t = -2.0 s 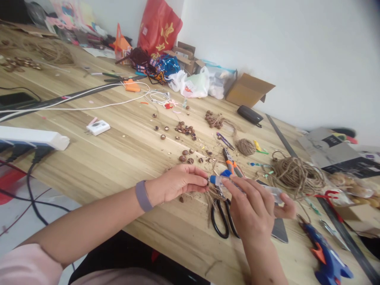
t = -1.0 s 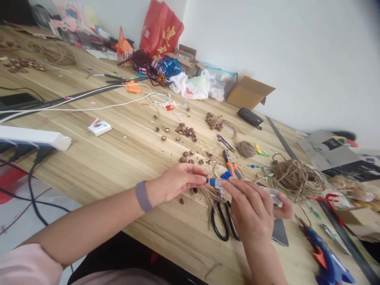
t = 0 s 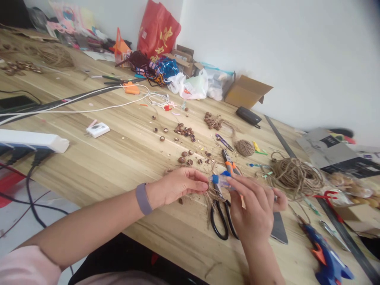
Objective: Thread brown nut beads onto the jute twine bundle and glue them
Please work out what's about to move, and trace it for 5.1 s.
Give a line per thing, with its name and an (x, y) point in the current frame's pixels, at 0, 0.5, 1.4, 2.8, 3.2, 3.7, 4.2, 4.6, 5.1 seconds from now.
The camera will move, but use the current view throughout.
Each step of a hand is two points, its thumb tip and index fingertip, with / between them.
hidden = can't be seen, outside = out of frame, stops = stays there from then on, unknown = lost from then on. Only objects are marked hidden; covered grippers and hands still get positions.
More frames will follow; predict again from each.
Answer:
clear glue bottle with blue tip: (226, 182) (238, 146) (216, 127) stops
brown nut shell bead: (208, 180) (207, 176) (192, 153) (196, 166) stops
left hand: (212, 187)/(206, 180) (206, 177)/(204, 171) (191, 154)/(191, 150) (193, 165)/(197, 162) stops
right hand: (235, 186)/(227, 178) (228, 149)/(233, 143) (216, 148)/(214, 148) (207, 171)/(203, 175) (205, 171)/(203, 179) (204, 173)/(203, 179) (204, 178)/(200, 174) (202, 178)/(203, 176) (206, 178)/(208, 181)

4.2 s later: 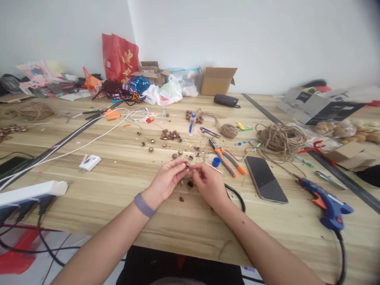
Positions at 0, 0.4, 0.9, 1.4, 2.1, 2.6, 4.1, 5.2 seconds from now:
brown nut shell bead: (187, 165) (186, 164) (185, 164) (185, 164) (191, 169) (190, 169) (194, 173) (191, 172)
brown nut shell half: (190, 184) (190, 184) (190, 184) (190, 185) (198, 169) (199, 175) (197, 174) (196, 175)
left hand: (185, 165)/(185, 161) (185, 165)/(185, 161) (183, 164)/(184, 160) (184, 163)/(184, 160) (190, 169)/(190, 164) (191, 170)/(190, 165) (196, 174)/(194, 171) (193, 170)/(190, 172)
right hand: (194, 172)/(190, 169) (193, 172)/(193, 171) (194, 171)/(197, 173) (189, 188)/(189, 188) (198, 173)/(195, 166) (199, 178)/(191, 173) (194, 176)/(193, 173) (190, 176)/(183, 165)

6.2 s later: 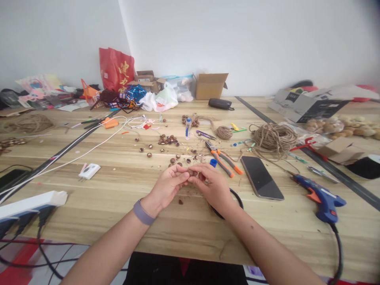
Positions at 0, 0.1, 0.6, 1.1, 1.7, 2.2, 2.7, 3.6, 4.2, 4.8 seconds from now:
brown nut shell bead: (191, 173) (192, 174) (191, 177) (191, 176) (192, 176) (193, 178) (190, 174) (191, 176) (180, 165) (169, 160)
jute twine strand bundle: (189, 188) (189, 188) (189, 188) (189, 188) (189, 188) (189, 188) (189, 188) (189, 188) (187, 178) (183, 176)
left hand: (191, 174)/(185, 172) (192, 175)/(185, 173) (192, 178)/(191, 172) (192, 177)/(193, 170) (191, 175)/(191, 169) (195, 180)/(199, 176) (194, 178)/(197, 174) (193, 179)/(198, 174) (185, 167)/(185, 166) (177, 161)/(175, 161)
right hand: (189, 177)/(187, 171) (190, 177)/(187, 172) (191, 179)/(185, 173) (188, 182)/(185, 171) (192, 179)/(187, 174) (193, 181)/(185, 174) (196, 177)/(192, 164) (191, 174)/(194, 184) (195, 172)/(194, 179) (188, 126)/(191, 125)

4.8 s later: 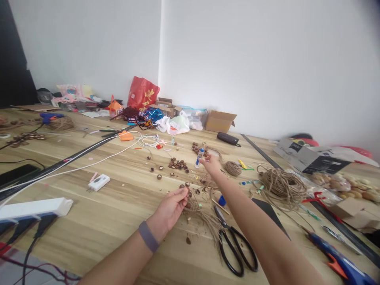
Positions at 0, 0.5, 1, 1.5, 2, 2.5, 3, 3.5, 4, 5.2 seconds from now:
clear glue bottle with blue tip: (200, 157) (211, 172) (213, 201) stops
brown nut shell bead: (182, 188) (184, 187) (195, 201) (195, 200) (196, 201) stops
jute twine strand bundle: (195, 209) (193, 207) (205, 216) stops
left hand: (190, 190)/(188, 190) (185, 188)/(186, 188) (191, 195)/(194, 198) (192, 197)/(193, 198) (193, 198)/(194, 198) (194, 200)/(194, 198) (194, 201)/(196, 200) stops
right hand: (201, 156)/(202, 154) (203, 173)/(203, 163) (216, 201)/(212, 196) (215, 202)/(212, 196) (218, 202)/(212, 197) stops

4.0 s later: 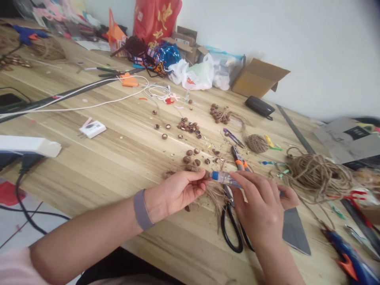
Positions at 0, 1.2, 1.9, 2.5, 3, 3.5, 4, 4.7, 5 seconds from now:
clear glue bottle with blue tip: (228, 178) (230, 178) (232, 179) (235, 181) (236, 181) stops
brown nut shell bead: (207, 175) (208, 176) (210, 178) (213, 182) (214, 184) stops
jute twine strand bundle: (210, 192) (210, 192) (211, 193) (211, 195) (211, 197) (212, 198) (212, 198) (212, 202) (212, 203)
left hand: (204, 172)/(206, 173) (206, 173)/(209, 175) (210, 177)/(212, 177) (214, 181)/(214, 183) (219, 184)/(217, 186) (223, 188)/(219, 185) (224, 190)/(219, 185) (219, 193)/(223, 183) (218, 194)/(222, 182)
right hand: (234, 181)/(231, 175) (238, 180)/(234, 176) (240, 181)/(236, 176) (242, 181)/(238, 178) (240, 181)/(239, 178) (240, 182)/(240, 177) (241, 182)/(239, 178) stops

